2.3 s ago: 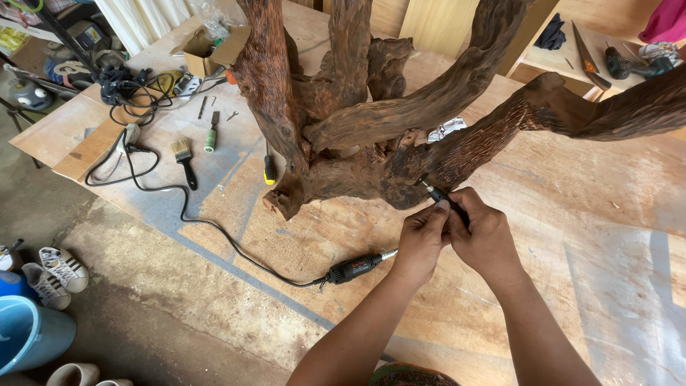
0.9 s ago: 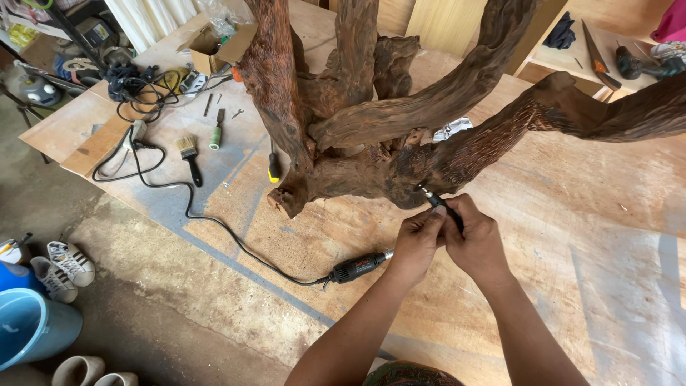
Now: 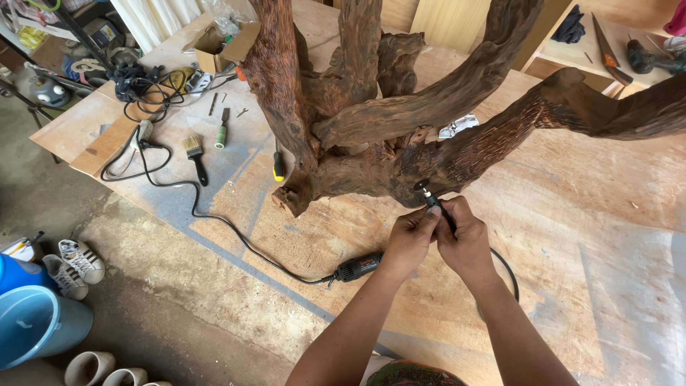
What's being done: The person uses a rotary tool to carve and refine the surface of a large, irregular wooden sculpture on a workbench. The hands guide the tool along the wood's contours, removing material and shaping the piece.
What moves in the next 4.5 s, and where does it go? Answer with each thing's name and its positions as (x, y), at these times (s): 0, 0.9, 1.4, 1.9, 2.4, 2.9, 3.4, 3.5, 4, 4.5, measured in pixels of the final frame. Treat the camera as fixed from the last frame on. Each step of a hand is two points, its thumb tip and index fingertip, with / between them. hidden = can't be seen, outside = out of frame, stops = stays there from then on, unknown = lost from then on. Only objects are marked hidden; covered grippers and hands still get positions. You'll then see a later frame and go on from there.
black rotary tool with flex-shaft handpiece: (438, 208) (432, 210) (432, 211) (430, 209) (423, 208) (421, 208) (428, 209) stops
left hand: (438, 202)/(450, 220) (429, 206)/(442, 227) (429, 207)/(439, 231) (428, 206)/(433, 232) (426, 207)/(431, 232) (422, 208)/(426, 230) (428, 208)/(435, 230) (427, 208)/(436, 230) stops

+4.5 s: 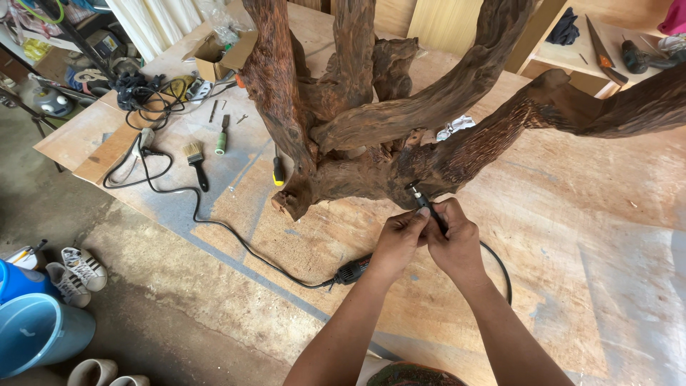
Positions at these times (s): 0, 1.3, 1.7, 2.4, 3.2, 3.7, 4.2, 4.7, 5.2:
black rotary tool with flex-shaft handpiece: (429, 208) (440, 203) (440, 202) (438, 204) (442, 207) (453, 203) (455, 204) (460, 200) (460, 200)
left hand: (427, 206)/(438, 227) (438, 201)/(451, 219) (442, 202)/(453, 218) (438, 205)/(450, 222) (440, 208)/(452, 227) (451, 205)/(464, 224) (455, 204)/(469, 223) (459, 204)/(474, 218) (457, 202)/(475, 215)
right hand: (431, 219)/(431, 215) (445, 217)/(444, 209) (446, 215)/(445, 208) (442, 217)/(440, 210) (445, 220)/(441, 212) (458, 216)/(456, 207) (461, 217)/(457, 207) (468, 212)/(465, 202) (467, 210)/(464, 200)

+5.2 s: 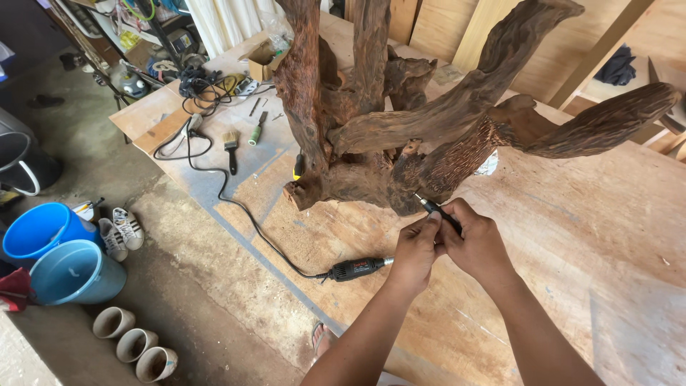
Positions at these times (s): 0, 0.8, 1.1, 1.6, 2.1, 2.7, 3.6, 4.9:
black rotary tool with flex-shaft handpiece: (438, 212) (439, 211) (438, 211) (437, 210) (434, 210) (436, 209) (431, 209) (425, 207)
left hand: (436, 214)/(451, 228) (439, 210)/(455, 226) (436, 213)/(451, 229) (437, 210)/(451, 224) (432, 212)/(446, 229) (434, 210)/(446, 228) (434, 208)/(442, 226) (426, 208)/(432, 226)
right hand: (444, 222)/(442, 213) (446, 220)/(445, 211) (444, 222)/(443, 213) (443, 221)/(443, 210) (440, 223)/(438, 212) (440, 220)/(437, 215) (436, 220)/(435, 214) (425, 219)/(427, 216)

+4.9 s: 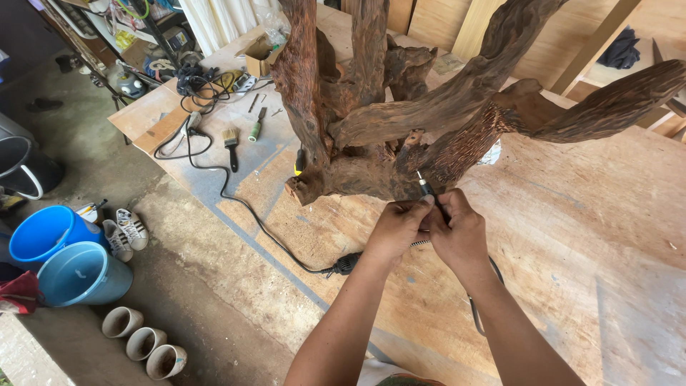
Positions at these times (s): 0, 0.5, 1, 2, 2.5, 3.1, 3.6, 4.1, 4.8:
black rotary tool with flex-shaft handpiece: (432, 194) (430, 194) (432, 203) (454, 194) (449, 197) (449, 197) (449, 200) (445, 201) (439, 205)
left hand: (433, 195)/(438, 213) (430, 195)/(435, 213) (432, 204)/(443, 218) (450, 194)/(467, 209) (447, 198)/(462, 212) (446, 199)/(461, 213) (448, 203)/(462, 216) (444, 201)/(458, 215) (435, 206)/(448, 217)
right hand: (432, 206)/(433, 203) (430, 205)/(431, 204) (431, 217)/(430, 206) (459, 203)/(461, 194) (457, 205)/(456, 196) (455, 208)/(455, 199) (454, 212)/(453, 203) (452, 212)/(450, 205) (442, 217)/(442, 206)

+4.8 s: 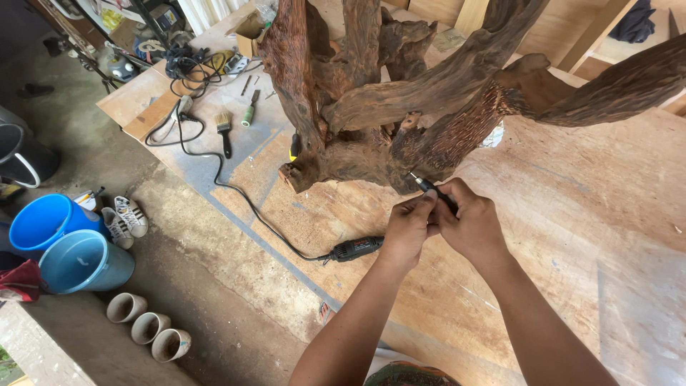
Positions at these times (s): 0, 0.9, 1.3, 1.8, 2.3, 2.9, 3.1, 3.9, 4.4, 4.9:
left hand: (431, 193)/(445, 204) (438, 190)/(450, 205) (434, 193)/(446, 206) (428, 191)/(440, 204) (420, 195)/(431, 204) (423, 193)/(433, 204) (417, 196)/(425, 206) (424, 193)/(434, 204) (435, 190)/(447, 202) (436, 189)/(448, 203)
right hand: (438, 204)/(438, 193) (445, 201)/(442, 195) (440, 206)/(435, 198) (434, 200)/(431, 197) (427, 196)/(424, 196) (429, 195)/(426, 196) (423, 197)/(421, 195) (428, 196)/(426, 195) (441, 195)/(436, 194) (444, 196)/(441, 190)

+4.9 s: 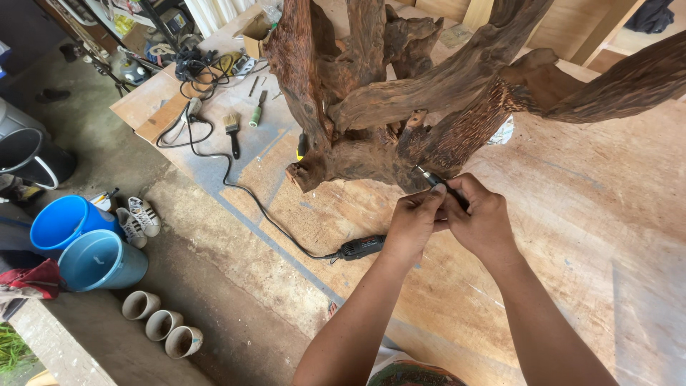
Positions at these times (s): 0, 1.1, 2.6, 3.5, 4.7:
right hand: (451, 194)/(448, 189) (441, 204)/(438, 195) (448, 199)/(443, 193) (444, 200)/(440, 195) (434, 200)/(430, 197)

